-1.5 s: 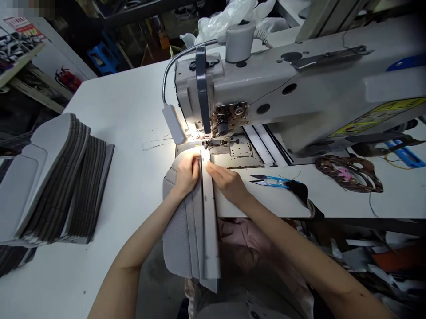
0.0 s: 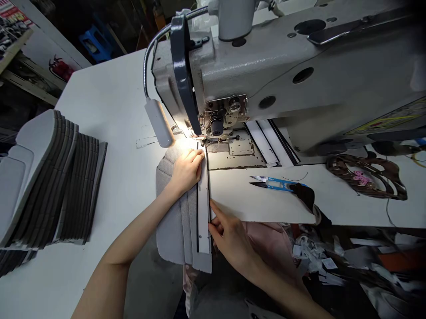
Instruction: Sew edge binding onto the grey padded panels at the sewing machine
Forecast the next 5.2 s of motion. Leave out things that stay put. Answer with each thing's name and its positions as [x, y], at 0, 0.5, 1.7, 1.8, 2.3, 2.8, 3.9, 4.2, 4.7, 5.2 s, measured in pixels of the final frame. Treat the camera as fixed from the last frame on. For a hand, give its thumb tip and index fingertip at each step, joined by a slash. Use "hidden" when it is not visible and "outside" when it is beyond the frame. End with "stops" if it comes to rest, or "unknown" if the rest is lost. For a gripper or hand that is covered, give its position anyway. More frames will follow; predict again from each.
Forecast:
grey padded panel: [180, 206] [175, 178] [174, 157] [174, 155] [176, 155] [177, 155] [177, 148] [177, 143] [177, 136] [176, 132]
white binding strip with black edge: [203, 199] [202, 186] [203, 161] [203, 159] [202, 156] [203, 158] [202, 152] [202, 149] [202, 146] hidden
left hand: [200, 162]/[207, 159] [201, 180]/[209, 171] [200, 168]/[207, 164] [200, 165]/[207, 162] [202, 180]/[210, 174] [199, 182]/[206, 180] [195, 172]/[207, 168] [195, 164]/[206, 161] [195, 153]/[205, 152] [197, 147]/[200, 150]
right hand: [211, 224]/[205, 198] [209, 206]/[201, 189] [207, 195]/[205, 178] [207, 193]/[205, 175] [211, 192]/[206, 194] [211, 190]/[207, 195] [211, 179]/[210, 185] [210, 171]/[207, 175] [212, 160]/[204, 157] [211, 157]/[206, 154]

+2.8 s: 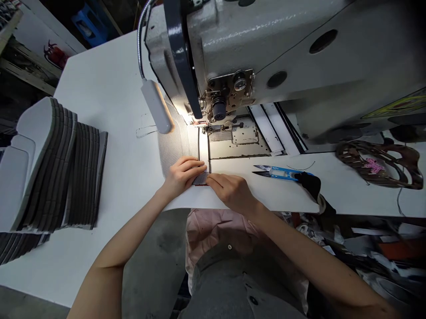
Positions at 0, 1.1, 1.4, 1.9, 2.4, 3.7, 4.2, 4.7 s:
grey padded panel: [178, 144] [177, 137] [178, 131] [177, 124] [176, 120] [176, 120] [149, 128] hidden
white binding strip with black edge: [204, 146] [203, 141] [203, 138] [203, 134] hidden hidden [170, 125] hidden
left hand: [200, 171]/[207, 170] [196, 161]/[208, 157] [196, 153]/[207, 150] [196, 142]/[206, 140] [198, 136]/[201, 139] [189, 136]/[196, 132] [175, 157]/[182, 159] outside
right hand: [212, 179]/[208, 185] [212, 168]/[212, 174] [211, 161]/[209, 165] [214, 149]/[205, 146] [213, 146]/[208, 143] [213, 149]/[206, 146] [211, 165]/[204, 150] unknown

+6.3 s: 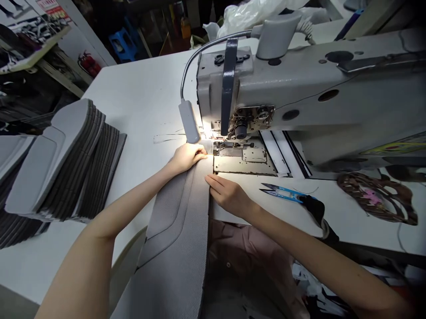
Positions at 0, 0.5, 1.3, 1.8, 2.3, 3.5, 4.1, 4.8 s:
long grey padded panel: [176, 239] [180, 224] [184, 226] [187, 225] [183, 228] [185, 225] [185, 220] [187, 208]
white binding strip with black edge: hidden hidden hidden hidden [278, 141] [217, 217] [214, 216] [214, 202]
orange leather strip: [211, 168] [213, 179] [217, 197] [218, 192] [216, 190] hidden hidden hidden
left hand: [206, 155]/[204, 156] [210, 145]/[207, 148] [212, 163]/[219, 161] [211, 162]/[220, 159] [210, 162]/[221, 158] [211, 166]/[221, 160] [212, 169]/[221, 165] [214, 161]/[219, 161]
right hand: [212, 186]/[208, 187] [219, 177]/[213, 178] [220, 174]/[215, 174] [229, 169]/[225, 175] [280, 153]/[274, 156] [219, 248]/[214, 249] [217, 220]/[217, 192] [220, 206]/[219, 184]

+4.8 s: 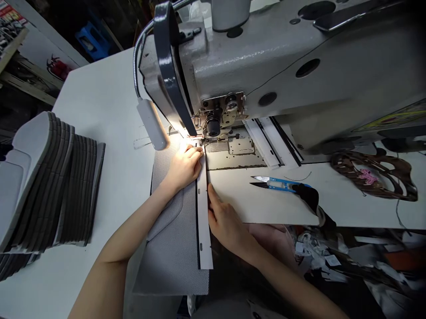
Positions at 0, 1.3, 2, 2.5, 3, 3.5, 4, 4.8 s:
long grey padded panel: [174, 217] [167, 172] [163, 163] [162, 160] [169, 156] [169, 156] [170, 155] [168, 151]
white binding strip with black edge: [204, 206] [203, 174] [203, 162] [204, 159] [203, 155] [203, 156] [203, 155] [200, 150]
left hand: [198, 161]/[204, 160] [202, 163]/[205, 163] [201, 160]/[203, 162] [200, 148]/[200, 155] [205, 181]/[210, 173] [204, 180]/[207, 181] [199, 181]/[207, 180] [197, 164]/[204, 163]
right hand: [210, 209]/[207, 185] [209, 199]/[206, 174] [205, 198]/[212, 169] [205, 183]/[215, 154] [208, 186]/[215, 154] [209, 188]/[216, 168] [207, 183]/[216, 166] [205, 165]/[214, 150]

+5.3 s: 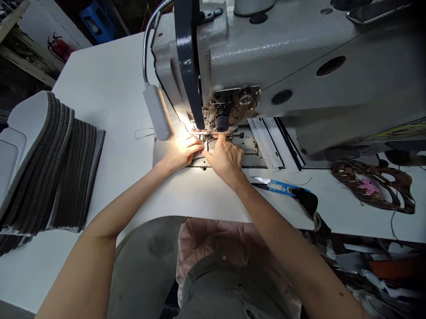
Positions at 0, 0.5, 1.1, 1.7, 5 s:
long grey padded panel: [166, 144] [163, 144] [162, 143] [160, 135] hidden
grey padded panel: [18, 142] [18, 142] [18, 142] [18, 142] outside
left hand: [198, 147]/[205, 149] [192, 146]/[202, 146] [198, 141]/[201, 141] [180, 139]/[188, 129] [20, 189]/[33, 170]

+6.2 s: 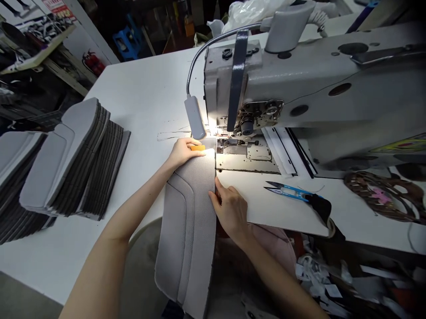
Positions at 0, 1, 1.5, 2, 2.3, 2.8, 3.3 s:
grey padded panel: [188, 226] [189, 211] [192, 210] [193, 209] [194, 211] stops
white binding strip with black edge: hidden hidden hidden hidden hidden [280, 141] [252, 166]
orange leather strip: hidden [217, 222] [219, 218] [220, 218] [221, 215] [222, 206] [222, 214]
left hand: [207, 155]/[203, 147] [215, 152]/[215, 148] unknown
right hand: [212, 192]/[214, 179] [215, 192]/[216, 173] [219, 187]/[218, 170] [220, 185]/[218, 169] [220, 183]/[219, 167] [269, 161]/[268, 158] [247, 177]/[244, 180]

